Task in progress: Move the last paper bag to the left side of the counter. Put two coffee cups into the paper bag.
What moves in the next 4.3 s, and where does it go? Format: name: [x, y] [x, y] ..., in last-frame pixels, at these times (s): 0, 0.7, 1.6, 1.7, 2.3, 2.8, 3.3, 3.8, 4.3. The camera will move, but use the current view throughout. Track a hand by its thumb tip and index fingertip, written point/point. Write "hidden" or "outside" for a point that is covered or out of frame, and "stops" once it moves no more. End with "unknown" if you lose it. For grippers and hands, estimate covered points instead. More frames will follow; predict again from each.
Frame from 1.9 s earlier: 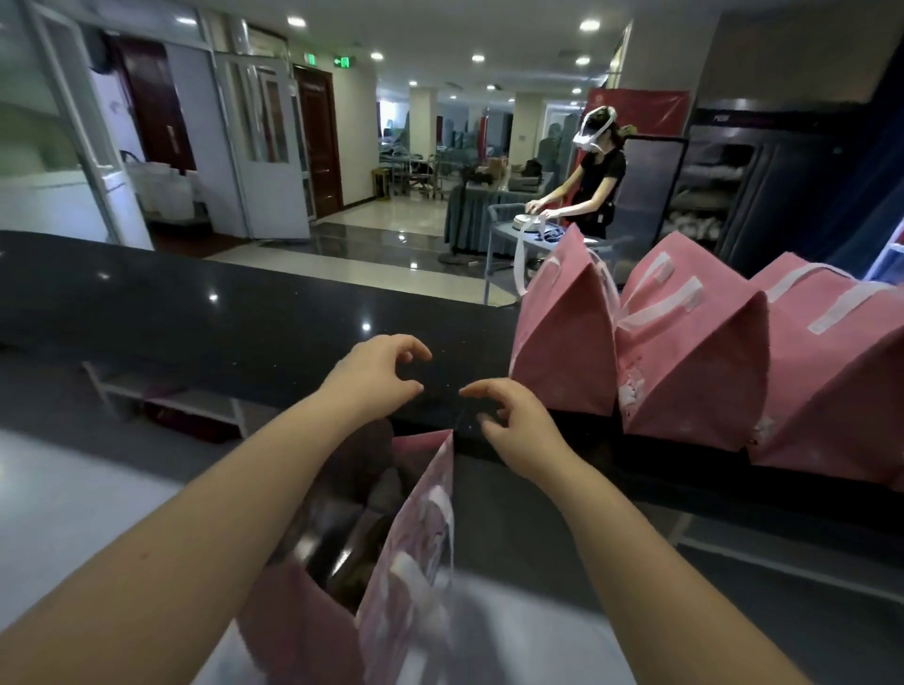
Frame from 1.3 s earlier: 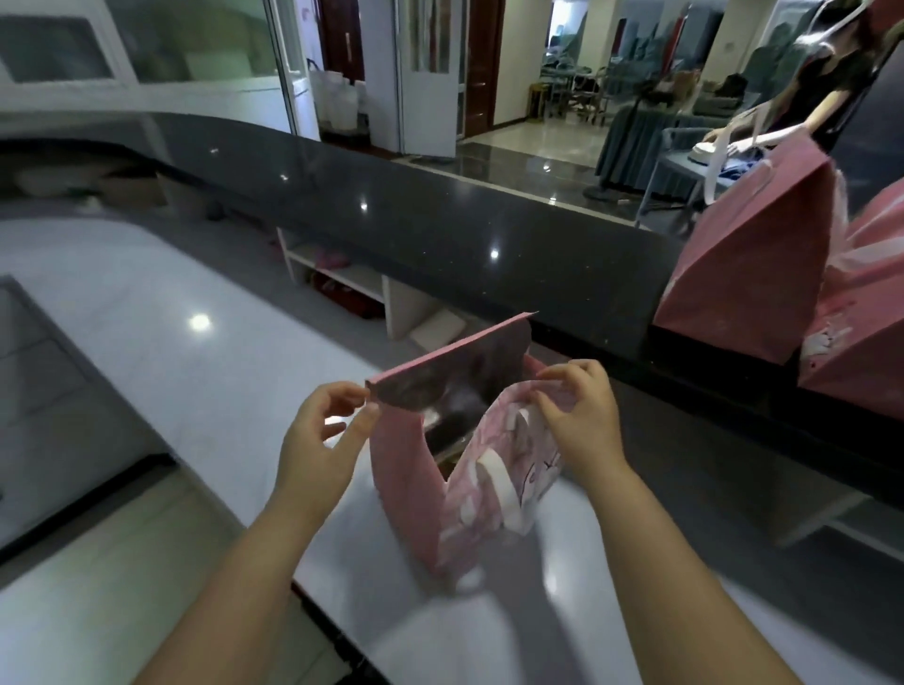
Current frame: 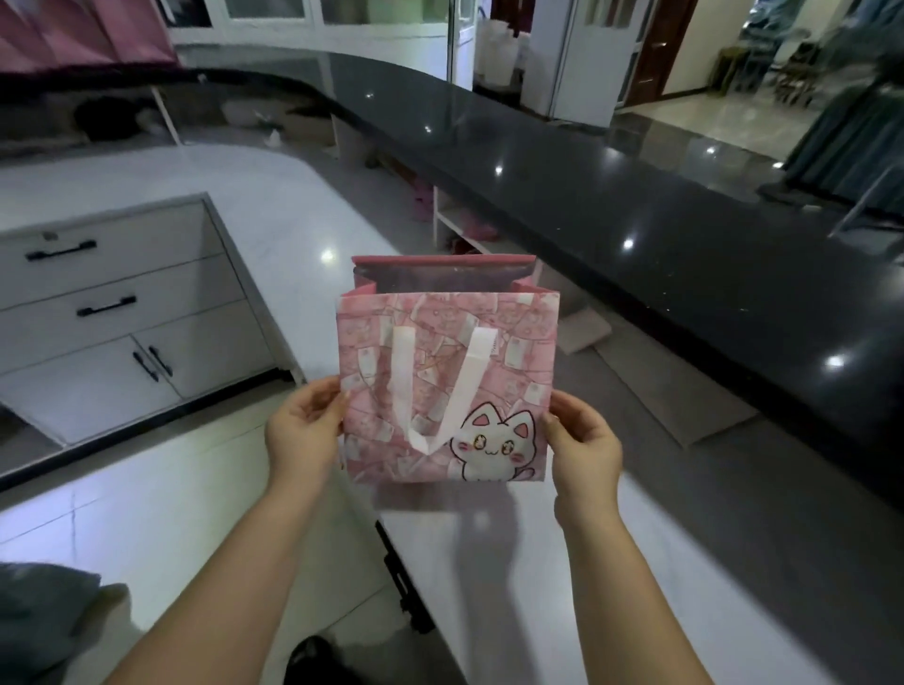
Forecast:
pink paper bag with cat print: [446, 379] [189, 323] [54, 256] [45, 255] [65, 179] [112, 209] [119, 213] stops
left hand: [347, 392]/[342, 377] outside outside outside outside outside outside outside outside
right hand: [541, 416]/[543, 395] [190, 305]/[190, 291] [56, 176]/[56, 170] [47, 172]/[47, 166] [20, 117]/[19, 107] [67, 144]/[61, 134] outside outside outside

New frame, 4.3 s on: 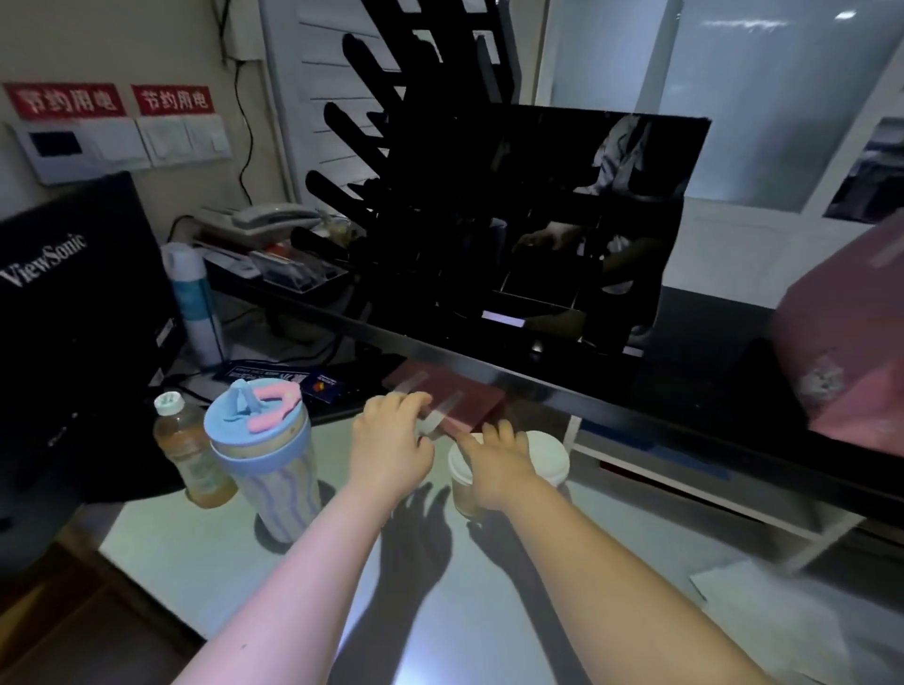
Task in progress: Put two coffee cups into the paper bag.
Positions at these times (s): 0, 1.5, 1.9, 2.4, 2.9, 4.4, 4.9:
pink paper bag with cat print: [883, 675] outside outside outside outside outside outside
brown lidded coffee cup: [469, 480] outside outside outside outside hidden outside
white lidded coffee cup: [544, 463] [544, 463] [544, 463] [544, 463] [544, 463] [534, 481] outside
left hand: [421, 437]/[427, 397] outside outside outside outside [508, 470]/[505, 431] outside
right hand: [472, 490]/[458, 430] outside outside outside outside [550, 498]/[525, 437] outside

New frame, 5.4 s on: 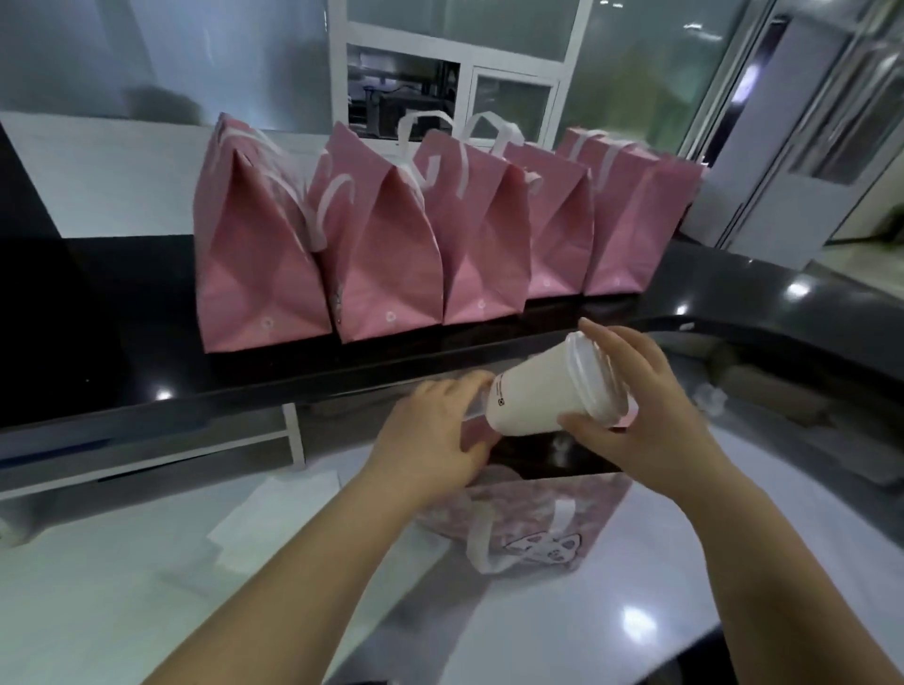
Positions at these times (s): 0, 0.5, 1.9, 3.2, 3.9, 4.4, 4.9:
pink paper bag with cat print: [525, 508] [530, 491] [528, 539] [528, 519] [546, 541] [563, 559] [504, 515]
white lidded coffee cup: [554, 388] [582, 399] [568, 461] [551, 455] [544, 499] [547, 512] hidden
left hand: [496, 434]/[494, 378] [492, 418]/[500, 385] [523, 533]/[530, 395] [519, 523]/[507, 375] [533, 541]/[518, 390] [541, 544]/[529, 400] [433, 430]/[439, 392]
right hand: [564, 425]/[579, 325] [587, 432]/[605, 342] [572, 489]/[542, 411] [564, 484]/[518, 422] [552, 516]/[512, 456] [533, 537]/[518, 465] [475, 445]/[455, 410]

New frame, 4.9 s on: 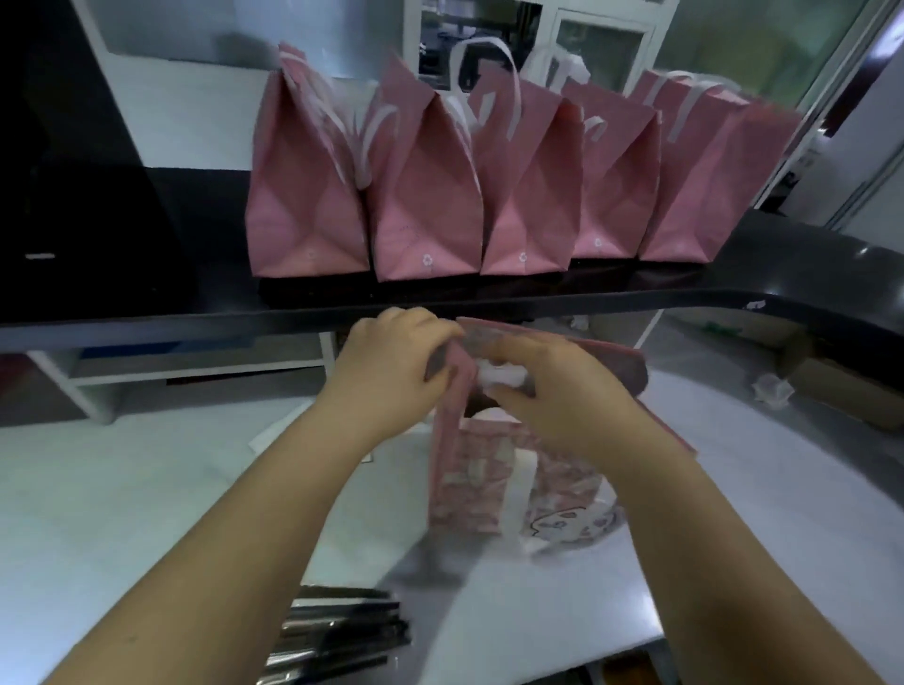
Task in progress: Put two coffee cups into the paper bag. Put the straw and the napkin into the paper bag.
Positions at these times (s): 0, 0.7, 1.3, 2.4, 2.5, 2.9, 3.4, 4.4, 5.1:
pink paper bag with cat print: [523, 473] [523, 473] [523, 473] [523, 473] [523, 473] [532, 464] [531, 457] stops
wrapped black straws: hidden [269, 581] [311, 464] [361, 302] [431, 259] [530, 372] hidden hidden hidden
white paper napkin: [282, 431] [282, 431] [282, 431] [282, 431] [282, 431] [282, 431] [282, 431] [297, 439] [319, 294]
left hand: [451, 365]/[461, 331] [182, 601]/[202, 570] [243, 441]/[255, 413] [311, 362]/[323, 331] [378, 333]/[388, 301] [507, 413]/[505, 347] [471, 363]/[476, 317] [242, 478]/[256, 446] [300, 343]/[293, 305]
right hand: [489, 384]/[474, 349] [290, 589]/[291, 581] [347, 467]/[337, 471] [358, 331]/[357, 344] [424, 292]/[416, 303] [541, 390]/[528, 380] [502, 387]/[494, 360] [312, 447]/[336, 430] [358, 307]/[350, 292]

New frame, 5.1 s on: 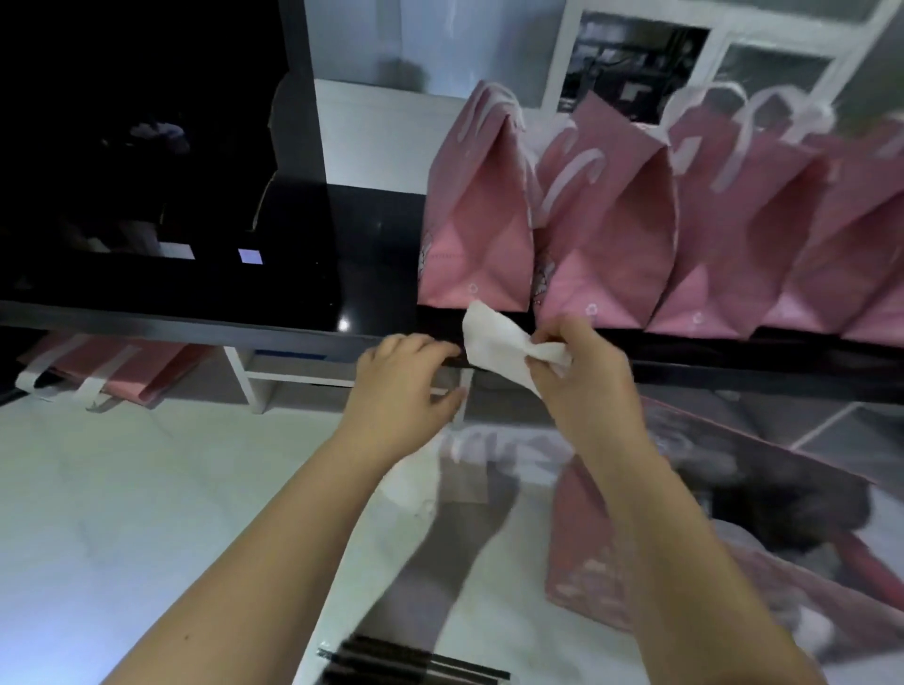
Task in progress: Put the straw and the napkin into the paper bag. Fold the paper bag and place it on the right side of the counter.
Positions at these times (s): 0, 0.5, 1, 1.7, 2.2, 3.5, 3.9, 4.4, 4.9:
pink paper bag with cat print: [734, 544] [734, 544] [705, 571] [705, 575] [690, 595] [678, 593] [678, 601] [673, 592] [685, 584]
white paper napkin: [503, 346] [807, 467] [729, 472] hidden hidden hidden hidden hidden hidden
left hand: [463, 386]/[459, 345] [707, 473]/[710, 424] [704, 511]/[704, 423] [638, 565]/[628, 496] [631, 530]/[632, 519] [605, 503]/[625, 496] [709, 521]/[720, 516] [639, 498]/[644, 500] [609, 491]/[628, 470]
right hand: [532, 361]/[533, 348] [825, 480]/[836, 471] [739, 483]/[721, 447] [847, 620]/[833, 587] [832, 603]/[823, 593] [802, 583]/[821, 565] [729, 537]/[727, 521] [786, 557]/[791, 565] [831, 563]/[835, 544]

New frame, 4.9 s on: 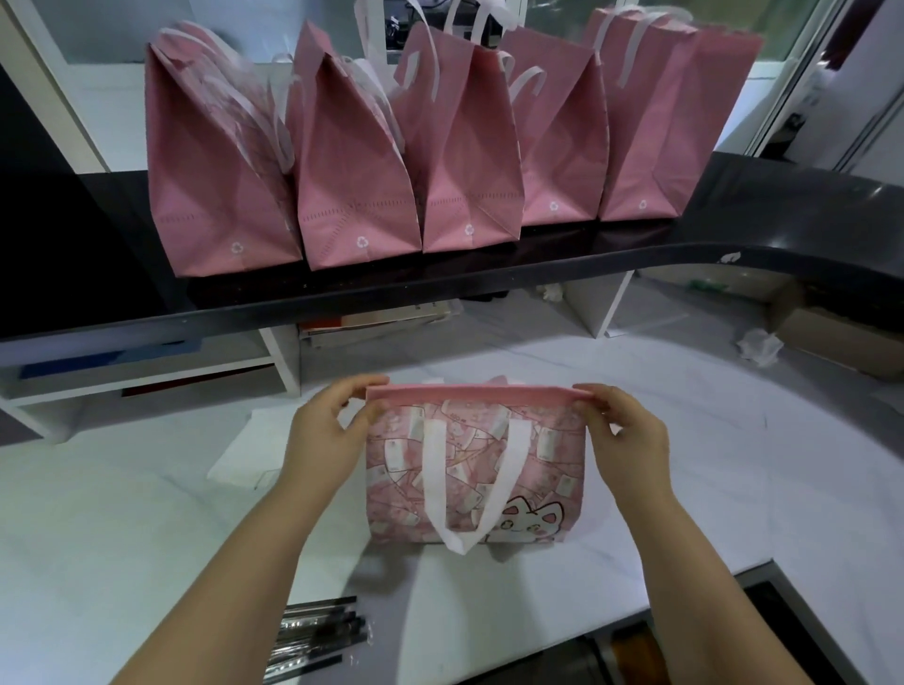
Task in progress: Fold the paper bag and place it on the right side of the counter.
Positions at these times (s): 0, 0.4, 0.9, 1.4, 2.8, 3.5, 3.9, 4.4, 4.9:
pink paper bag with cat print: [476, 463] [477, 446] [613, 492] outside hidden hidden hidden hidden hidden
left hand: [386, 403]/[390, 378] [402, 487]/[397, 467] [500, 464]/[521, 459] outside unknown
right hand: [580, 406]/[572, 389] [550, 493]/[548, 466] [735, 600]/[742, 581] unknown

